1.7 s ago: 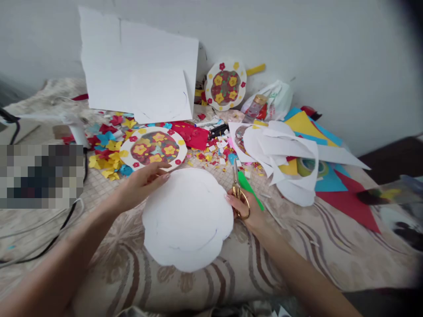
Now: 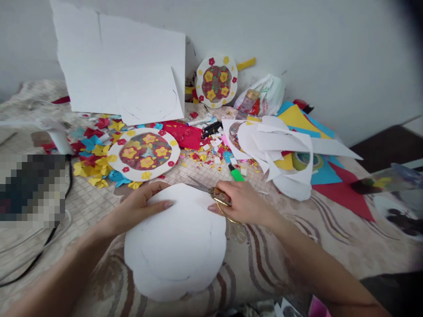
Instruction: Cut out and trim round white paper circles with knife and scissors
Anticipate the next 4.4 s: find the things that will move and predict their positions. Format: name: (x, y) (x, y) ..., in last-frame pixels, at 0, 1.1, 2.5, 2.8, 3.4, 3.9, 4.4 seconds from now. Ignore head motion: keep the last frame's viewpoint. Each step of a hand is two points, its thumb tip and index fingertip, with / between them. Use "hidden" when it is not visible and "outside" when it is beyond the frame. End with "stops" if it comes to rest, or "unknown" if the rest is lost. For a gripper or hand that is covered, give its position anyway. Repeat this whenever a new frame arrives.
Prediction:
white scalloped paper circle: (176, 242) (175, 243) (174, 247) (186, 219) (175, 235) (179, 226) (179, 223)
gold-handled scissors: (215, 194) (208, 188) (208, 182) (231, 180) (230, 183) (227, 186) (230, 183)
left hand: (175, 202)/(175, 193) (172, 204)/(175, 194) (168, 197)/(173, 188) (153, 177)/(163, 176) (165, 195)/(167, 177) (161, 186)/(167, 177) (164, 194)/(165, 183)
right hand: (206, 206)/(221, 200) (207, 200)/(221, 194) (198, 197)/(208, 197) (217, 187)/(222, 190) (221, 186)/(217, 195) (213, 196)/(219, 197) (220, 188)/(220, 198)

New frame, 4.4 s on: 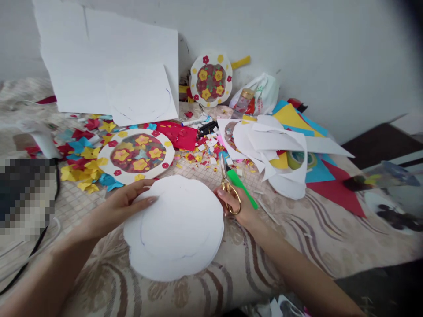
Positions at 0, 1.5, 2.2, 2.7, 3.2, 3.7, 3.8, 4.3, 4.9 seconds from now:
white scalloped paper circle: (174, 228) (167, 242) (168, 239) (167, 239) (168, 240) (170, 243) (169, 243) (170, 244) (169, 247)
gold-handled scissors: (226, 185) (221, 200) (217, 204) (216, 203) (222, 198) (213, 187) (211, 186) (208, 183) (207, 180)
right hand: (216, 190)/(217, 200) (212, 207)/(226, 210) (210, 212)/(225, 214) (210, 211)/(223, 211) (213, 204)/(229, 211) (212, 198)/(223, 191) (210, 198)/(222, 188) (208, 194)/(221, 184) (197, 190)/(217, 188)

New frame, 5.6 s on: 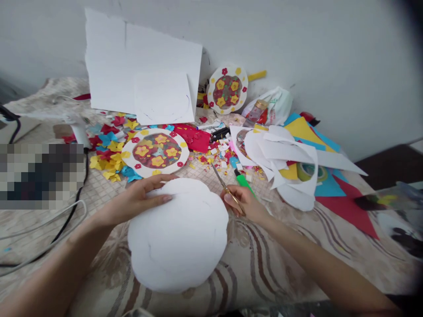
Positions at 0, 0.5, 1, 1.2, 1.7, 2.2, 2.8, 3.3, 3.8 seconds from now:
white scalloped paper circle: (178, 235) (178, 244) (179, 248) (179, 248) (180, 247) stops
gold-handled scissors: (227, 189) (216, 191) (214, 190) (214, 189) (210, 185) (222, 189) stops
left hand: (174, 196)/(176, 181) (176, 205)/(175, 196) (177, 206)/(177, 197) (178, 206)/(177, 197) (178, 205)/(179, 190) (178, 200)/(178, 192) stops
right hand: (220, 196)/(226, 203) (215, 204)/(227, 198) (213, 199)/(227, 192) (215, 196)/(227, 190) (198, 197)/(212, 196) (218, 203)/(233, 195) (222, 196)/(235, 193) stops

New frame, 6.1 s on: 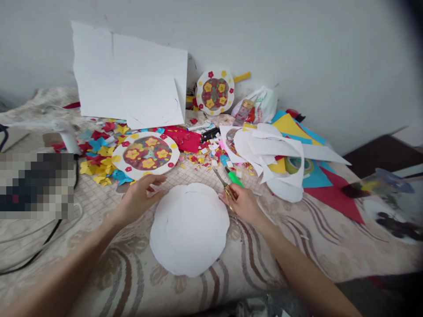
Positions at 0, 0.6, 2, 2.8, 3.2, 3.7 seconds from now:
gold-handled scissors: (224, 193) (221, 199) (253, 174) (250, 177) stops
left hand: (170, 191)/(167, 184) (214, 182)/(201, 188) (186, 168)/(184, 167) (181, 200)/(176, 190) (180, 202)/(173, 189) (181, 193)/(179, 186)

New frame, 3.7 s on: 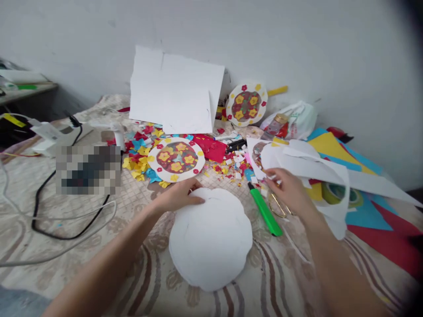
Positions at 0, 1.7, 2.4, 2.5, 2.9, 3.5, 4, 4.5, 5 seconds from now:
white scalloped paper circle: (211, 239) (211, 239) (211, 239) (211, 239) (216, 227) (217, 229) (213, 201) (213, 196) (216, 201)
left hand: (205, 201)/(202, 193) (203, 142)/(223, 144) (218, 179)/(211, 177) (213, 182)/(208, 181) (204, 197)/(195, 188) (206, 201)/(195, 189) (195, 176)/(188, 169) (193, 170)/(186, 170) (196, 174)/(189, 172)
right hand: (266, 179)/(264, 174) (212, 195)/(204, 175) (261, 203)/(267, 190) (259, 210)/(264, 194) (263, 209)/(263, 193) (274, 213)/(265, 207) (294, 272)/(272, 273) (262, 246)/(230, 255) (285, 236)/(258, 233)

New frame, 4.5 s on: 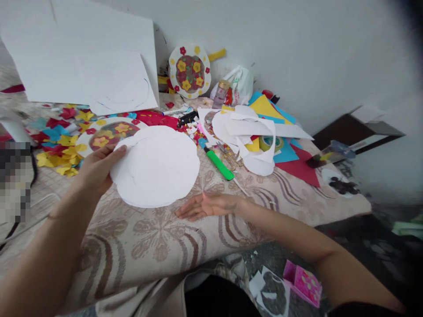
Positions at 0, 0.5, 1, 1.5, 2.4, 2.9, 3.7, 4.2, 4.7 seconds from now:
white scalloped paper circle: (155, 166) (159, 170) (165, 174) (171, 187) (178, 204) (181, 197) (182, 197) (182, 186) (179, 174)
left hand: (134, 149)/(126, 151) (139, 152)/(130, 152) (146, 155)/(137, 154) (155, 164)/(147, 159) (166, 173)/(162, 171) (154, 158)/(157, 162) (163, 173)/(166, 165) (150, 158)/(148, 166) (157, 165)/(158, 164)
right hand: (205, 194)/(185, 212) (223, 181)/(208, 188) (250, 208)/(239, 199) (293, 212)/(292, 200) (254, 168)/(249, 169) (205, 170)/(204, 161) (206, 169)/(203, 164) (209, 166)/(208, 160) unknown

